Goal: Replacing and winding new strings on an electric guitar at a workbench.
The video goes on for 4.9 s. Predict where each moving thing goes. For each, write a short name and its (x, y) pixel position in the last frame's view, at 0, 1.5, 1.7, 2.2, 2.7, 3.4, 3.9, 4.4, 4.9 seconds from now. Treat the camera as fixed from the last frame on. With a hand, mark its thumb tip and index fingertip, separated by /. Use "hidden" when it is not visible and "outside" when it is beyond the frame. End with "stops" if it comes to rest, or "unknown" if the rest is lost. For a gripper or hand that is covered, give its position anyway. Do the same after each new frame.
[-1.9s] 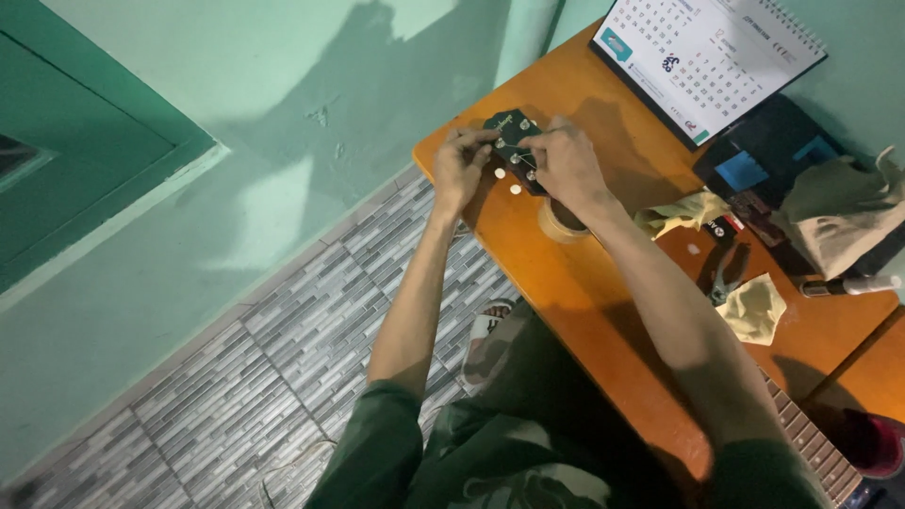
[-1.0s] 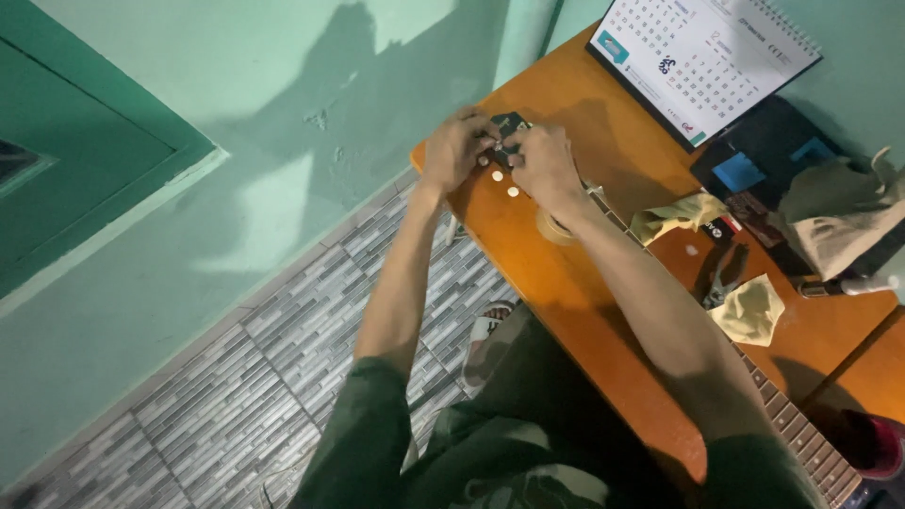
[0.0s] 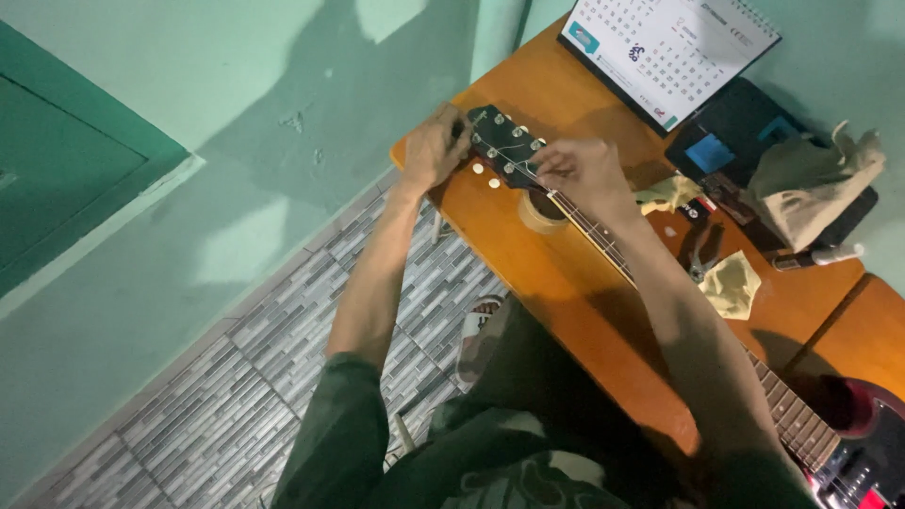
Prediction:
red electric guitar: (771, 390) (620, 257) (652, 292) (649, 281) (793, 408) (632, 270) (629, 273) (784, 406) (784, 404)
metal guitar string: (520, 164) (495, 150) (514, 156) (518, 158) (496, 148) (507, 148) (517, 161) (487, 150) (493, 148)
right hand: (543, 183)/(534, 161) (500, 158)/(519, 160) (528, 165)/(542, 161) (531, 169)/(539, 167) (523, 173)/(511, 164) (519, 153)/(528, 146) (538, 175)/(537, 153) (504, 157)/(497, 148) (499, 160)/(498, 146)

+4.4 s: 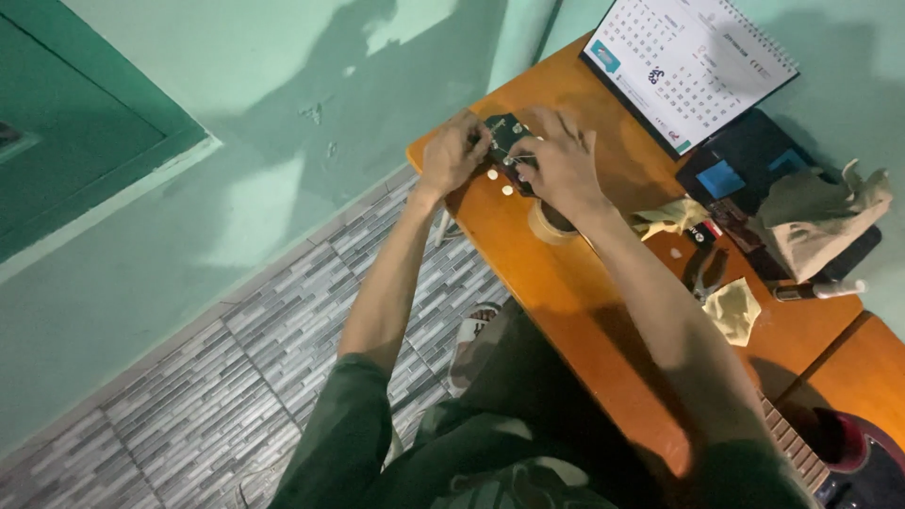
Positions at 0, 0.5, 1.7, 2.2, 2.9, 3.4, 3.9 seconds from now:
red electric guitar: (782, 431) (782, 429) (756, 401) (756, 401) (756, 401) (714, 352) (630, 279)
metal guitar string: (506, 156) (512, 154) (513, 156) (509, 155) (500, 143) (531, 154) (523, 162)
left hand: (487, 136)/(486, 136) (488, 133)/(486, 133) (478, 144)/(484, 103) (497, 136)/(494, 142) (497, 140)/(496, 138) (496, 140)/(496, 134) (493, 137)/(490, 134)
right hand: (523, 163)/(517, 155) (516, 167)/(517, 152) (517, 163)/(516, 150) (513, 163)/(511, 146) (503, 140)/(504, 131) (542, 157)/(538, 144) (537, 171)/(542, 168)

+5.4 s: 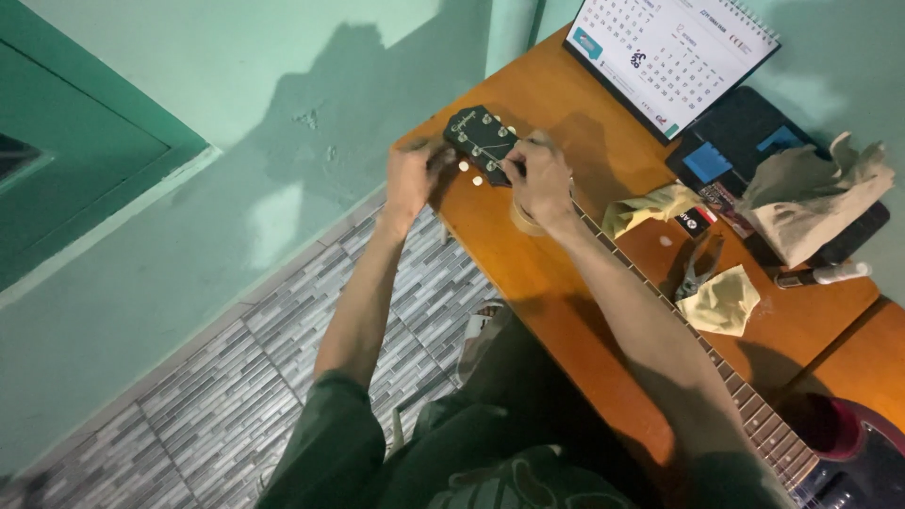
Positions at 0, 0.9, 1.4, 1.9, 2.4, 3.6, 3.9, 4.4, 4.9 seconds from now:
red electric guitar: (735, 385) (757, 403) (775, 422) (760, 409) (756, 406) (756, 404) (758, 404) (761, 406) (746, 394)
metal guitar string: (493, 157) (499, 154) (535, 185) stops
cream tuning peg: (450, 153) (449, 147) (484, 175) stops
left hand: (453, 155)/(448, 152) (450, 145)/(450, 169) (485, 173)/(485, 191) (473, 185)/(474, 191) (481, 176)/(486, 178) (479, 170)/(482, 187) (484, 188)/(487, 183) (498, 167)/(495, 157) (493, 143)/(489, 150)
right hand: (504, 166)/(508, 166) (514, 162)/(517, 160) (547, 189)/(547, 189) (546, 193)/(546, 193) (548, 190)/(549, 189) (548, 192)/(548, 192) (547, 193)/(548, 192) (547, 194)/(550, 194) (471, 216)/(474, 211)

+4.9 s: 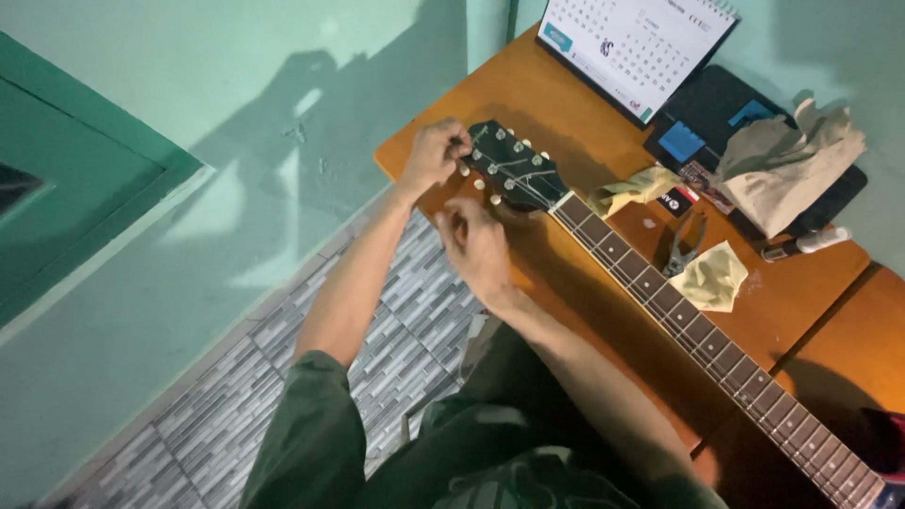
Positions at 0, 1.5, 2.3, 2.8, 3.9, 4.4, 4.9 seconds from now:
red electric guitar: (728, 362) (730, 363) (728, 366) (731, 369) (730, 367) (748, 384) (751, 390)
metal guitar string: (515, 180) (487, 158) (484, 159) (484, 158) (485, 156) (487, 153) (543, 205)
left hand: (469, 139)/(466, 146) (460, 184)/(466, 171) (467, 172)/(462, 183) (475, 170)/(468, 170) (465, 163)/(466, 171) (465, 167)/(468, 167) (465, 170)/(459, 173)
right hand: (446, 208)/(451, 204) (488, 156)/(490, 153) (484, 155)/(487, 155) (484, 157)/(487, 153) (482, 158)/(486, 153) (483, 149)/(486, 144) (572, 227)/(582, 225)

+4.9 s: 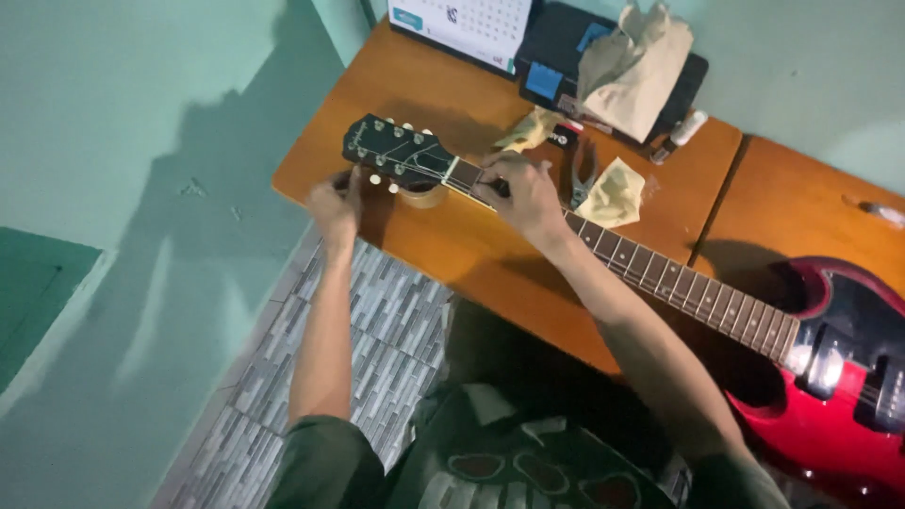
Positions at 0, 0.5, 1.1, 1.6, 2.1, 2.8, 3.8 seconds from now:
left hand: (361, 168)/(359, 172) (366, 147)/(381, 149) (402, 158)/(397, 161) (402, 157)/(397, 162) (399, 149)/(404, 148) (428, 166)/(438, 167) (344, 181)/(351, 179)
right hand: (474, 187)/(482, 182) (475, 192)/(480, 195) (490, 195)/(501, 202) (482, 190)/(480, 195) (479, 195)/(491, 201) (502, 180)/(491, 188) (471, 242)/(474, 179)

